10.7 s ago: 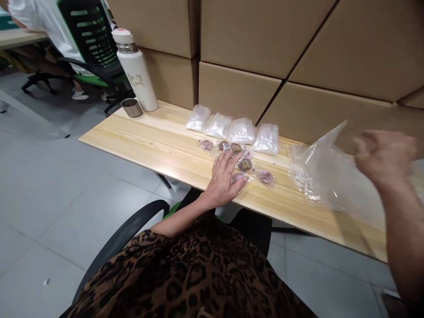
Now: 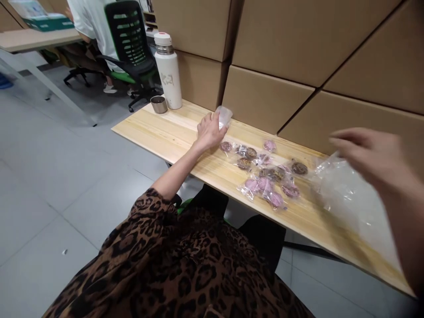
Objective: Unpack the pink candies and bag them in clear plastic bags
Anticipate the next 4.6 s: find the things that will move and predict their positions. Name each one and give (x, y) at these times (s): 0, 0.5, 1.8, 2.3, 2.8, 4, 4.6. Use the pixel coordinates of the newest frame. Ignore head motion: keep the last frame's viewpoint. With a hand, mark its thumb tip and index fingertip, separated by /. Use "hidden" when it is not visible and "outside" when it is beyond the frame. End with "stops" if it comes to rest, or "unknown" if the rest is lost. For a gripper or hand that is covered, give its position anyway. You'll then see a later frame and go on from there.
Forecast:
clear plastic bag: (223, 117) (225, 106) hidden hidden hidden outside outside
pile of wrapped pink candies: (265, 172) (265, 172) (265, 172) (265, 172) (265, 172) (282, 160) (285, 157)
left hand: (230, 128)/(222, 113) (229, 117)/(215, 99) (248, 156)/(240, 133) (264, 203)/(271, 187) (259, 198)/(268, 181) (273, 162)/(274, 147) (268, 137)/(260, 125)
right hand: (324, 140)/(321, 138) (228, 124)/(235, 125) unknown

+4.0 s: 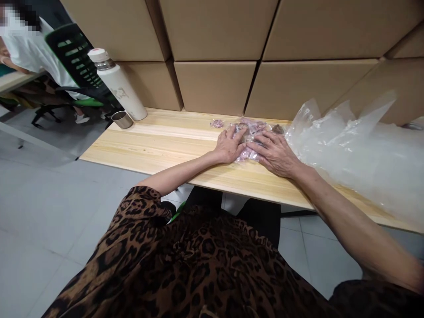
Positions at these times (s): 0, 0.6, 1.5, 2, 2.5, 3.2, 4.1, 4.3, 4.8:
clear plastic bag: (378, 150) (378, 150) (378, 150) (378, 150) (378, 150) (407, 144) (177, 161) (165, 173) (176, 173)
pile of wrapped pink candies: (252, 140) (254, 136) (270, 142) (270, 141) (270, 141) (270, 141) (255, 139) (264, 137) (260, 134)
left hand: (245, 144)/(243, 129) (234, 122)/(225, 113) (268, 117)/(259, 109) unknown
right hand: (257, 156)/(246, 145) (255, 155)/(255, 135) (277, 147)/(273, 126) unknown

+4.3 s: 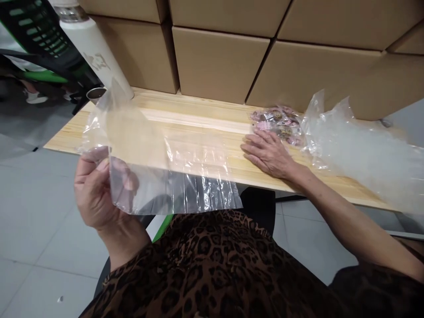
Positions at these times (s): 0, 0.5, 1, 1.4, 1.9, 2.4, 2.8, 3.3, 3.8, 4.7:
clear plastic bag: (166, 163) (181, 163) (215, 145) (237, 151) (208, 132) (207, 135) (203, 132) (205, 134) (231, 150) (213, 153)
wrapped pink candy: hidden hidden hidden hidden (264, 148) (263, 132) (263, 130) (274, 138) (298, 137) (229, 144)
left hand: (108, 163)/(104, 154) (135, 153)/(130, 145) (149, 147)/(142, 141) (230, 183)/(216, 141) (226, 148)/(228, 130) (232, 152)/(233, 134) (233, 152)/(234, 137) (239, 154)/(239, 140) (290, 199)/(277, 167) (238, 141)/(226, 135)
right hand: (248, 153)/(243, 148) (233, 151)/(243, 159) (265, 150)/(277, 158) (272, 143)/(278, 151) (259, 150)/(265, 153) (260, 138)/(267, 136) (261, 139)/(265, 130) (267, 144)/(274, 141) (297, 127)/(298, 128) (230, 138)/(232, 149)

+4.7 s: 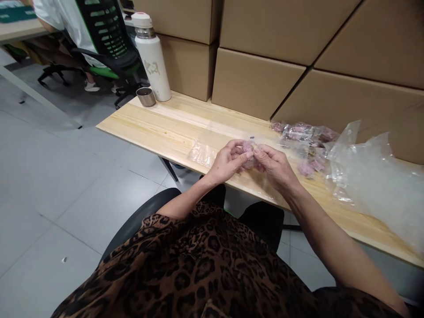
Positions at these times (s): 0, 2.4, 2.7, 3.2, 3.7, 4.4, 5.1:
clear plastic bag: (235, 157) (253, 154) (257, 160) (256, 153) (265, 155) (263, 161) (256, 148)
wrapped pink candy: (249, 153) (255, 141) (256, 146) (248, 143) (261, 147) (257, 154) (251, 151)
left hand: (259, 152)/(247, 145) (252, 133)/(245, 128) (256, 140)/(253, 136) (261, 144)/(254, 137) (259, 142)/(260, 139) (264, 143)/(257, 138) (252, 150)/(254, 141)

